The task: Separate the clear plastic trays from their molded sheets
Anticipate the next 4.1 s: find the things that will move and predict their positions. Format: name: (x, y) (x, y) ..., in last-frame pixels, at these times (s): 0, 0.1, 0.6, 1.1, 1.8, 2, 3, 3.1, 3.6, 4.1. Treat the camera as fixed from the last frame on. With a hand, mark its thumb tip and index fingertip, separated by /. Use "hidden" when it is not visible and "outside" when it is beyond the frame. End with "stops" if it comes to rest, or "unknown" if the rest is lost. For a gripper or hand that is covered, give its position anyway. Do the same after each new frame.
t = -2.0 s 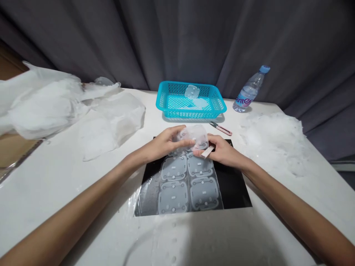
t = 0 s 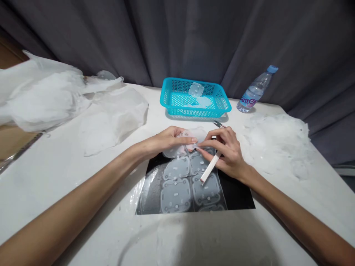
white craft knife: (211, 167) (211, 167) (202, 170) (203, 166) (210, 158) (212, 149) (192, 162) (193, 163) (199, 160) (197, 163)
clear plastic tray: (197, 137) (197, 137) (198, 137) (198, 140) (200, 145) hidden hidden hidden hidden hidden
left hand: (200, 143)/(191, 149) (200, 143)/(191, 150) (202, 136)/(194, 146) (192, 154)/(188, 140) (180, 162)/(182, 146) (177, 163)/(177, 148) stops
right hand: (201, 148)/(198, 147) (201, 148)/(198, 147) (199, 152)/(192, 152) (199, 148)/(198, 149) (201, 151)/(207, 153) (192, 142)/(185, 151) (176, 158)/(175, 160) (176, 158)/(175, 160) (180, 158)/(180, 160) (179, 159)/(178, 161)

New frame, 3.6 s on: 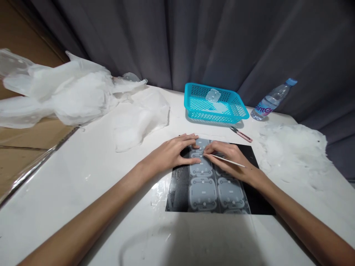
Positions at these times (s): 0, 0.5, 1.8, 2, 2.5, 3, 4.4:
white craft knife: (225, 160) (221, 162) (218, 163) (222, 164) (241, 136) (237, 154) (220, 149)
molded sheet of clear trays: (215, 181) (215, 181) (215, 181) (215, 181) (215, 174) (218, 173) (215, 174)
clear plastic tray: (201, 146) (201, 146) (201, 146) (201, 146) (213, 132) (207, 141) (205, 141)
left hand: (202, 163)/(199, 149) (201, 162)/(199, 148) (200, 154)/(185, 142) (201, 152)/(189, 154) (201, 153)/(191, 160) (209, 139)/(207, 145) (214, 146)/(210, 143)
right hand: (206, 157)/(206, 159) (204, 157)/(203, 159) (200, 152)/(197, 149) (202, 153)/(200, 152) (221, 124)/(220, 132) (211, 153)/(205, 151) (211, 148)/(213, 147)

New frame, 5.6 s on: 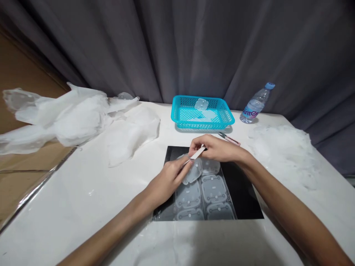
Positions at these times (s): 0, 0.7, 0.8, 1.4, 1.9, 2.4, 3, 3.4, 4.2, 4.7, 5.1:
white craft knife: (196, 154) (204, 150) (204, 153) (204, 153) (208, 146) (211, 166) (208, 155) (217, 114) (240, 173) (238, 181) (235, 184)
molded sheet of clear trays: (201, 185) (201, 184) (201, 184) (201, 184) (202, 184) (202, 185) (199, 185) (198, 186) (199, 196) (203, 197) (203, 197)
clear plastic tray: (191, 169) (188, 165) (188, 165) (187, 164) (188, 165) (189, 165) (187, 156) (208, 114) (212, 114) stops
left hand: (193, 164)/(190, 173) (191, 161)/(191, 162) (192, 162)/(191, 162) (190, 159)/(187, 162) (192, 165)/(190, 165) (191, 162)/(186, 161) (189, 160)/(185, 152) (193, 182)/(197, 166) (208, 187)/(208, 158) (211, 181)/(211, 164) (212, 183)/(210, 164)
right hand: (195, 155)/(192, 157) (194, 157)/(195, 159) (196, 157)/(196, 159) (195, 159)/(196, 160) (209, 143)/(206, 145) (210, 163)/(209, 164) (193, 150)/(196, 152) (215, 106)/(211, 113) (221, 173)/(219, 173) (218, 177)/(214, 178) (216, 177)/(213, 178)

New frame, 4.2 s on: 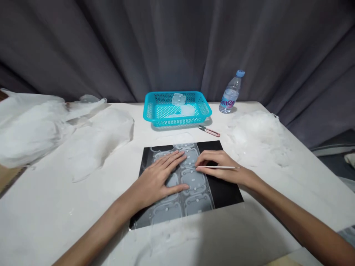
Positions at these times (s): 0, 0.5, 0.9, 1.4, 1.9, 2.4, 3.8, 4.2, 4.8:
white craft knife: (217, 167) (215, 175) (213, 178) (218, 176) (216, 175) (225, 171) (221, 175) (214, 179) (210, 173)
left hand: (189, 186)/(187, 156) (192, 180)/(192, 162) (193, 181)/(191, 162) (194, 182)/(192, 161) (194, 182)/(192, 159) (193, 182)/(192, 159) (193, 181)/(192, 159) (193, 181)/(191, 158) (193, 181)/(185, 142)
right hand: (199, 169)/(198, 170) (197, 174)/(193, 176) (195, 174)/(191, 176) (200, 173)/(196, 174) (199, 174)/(194, 175) (207, 169)/(202, 171) (204, 173)/(200, 174) (197, 171)/(193, 168) (192, 162)/(192, 161)

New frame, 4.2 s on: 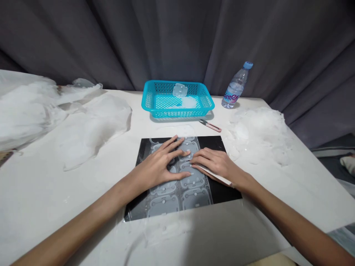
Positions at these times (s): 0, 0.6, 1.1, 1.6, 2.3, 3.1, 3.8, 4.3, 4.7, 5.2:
white craft knife: (212, 174) (208, 168) (221, 144) (209, 138) (192, 134) (203, 132) (197, 122) (191, 126) (189, 130) (198, 146)
clear plastic tray: (190, 148) (190, 148) (186, 142) (188, 151) (184, 152) (178, 152) (177, 154) (177, 153) (190, 160) (175, 156)
left hand: (190, 176)/(189, 153) (190, 175)/(184, 135) (182, 152)/(174, 143) (184, 146)/(179, 149) (181, 147)/(178, 150) (174, 144)/(170, 149) (183, 148)/(180, 148) (181, 148)/(179, 147) (183, 165)/(189, 161) (176, 162)/(175, 155)
right hand: (195, 166)/(190, 163) (190, 156)/(190, 156) (195, 147)/(192, 148) (198, 130)/(195, 138) (180, 144)/(182, 145) (187, 135)/(196, 146) (183, 131)/(189, 127) (181, 145)/(183, 134) (188, 137)/(187, 129) (188, 156)/(187, 149)

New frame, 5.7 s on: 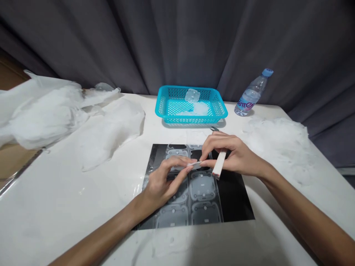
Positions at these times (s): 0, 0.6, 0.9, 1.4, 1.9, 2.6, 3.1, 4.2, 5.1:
white craft knife: (219, 164) (208, 169) (219, 185) (228, 186) (214, 147) (205, 165) stops
clear plastic tray: (188, 166) (178, 162) (180, 174) (180, 176) (177, 176) (182, 176) hidden (164, 185) (167, 184)
pink thread snips: (220, 132) (220, 132) (220, 132) (220, 132) (220, 132) (219, 132) (208, 156) (202, 164) (205, 162)
left hand: (187, 171)/(187, 166) (181, 166)/(182, 160) (183, 176)/(184, 170) (189, 174)/(193, 171) (188, 175)/(194, 170) (187, 177)/(197, 174) (175, 178)/(185, 170) (171, 185)/(186, 176) (174, 180)/(186, 175)
right hand: (201, 167)/(205, 164) (189, 164)/(191, 161) (193, 172)/(198, 170) (197, 175)/(200, 172) (205, 160)/(207, 159) (221, 133)/(220, 136) (207, 164)/(195, 157) (199, 168)/(186, 158) (201, 167)/(188, 161)

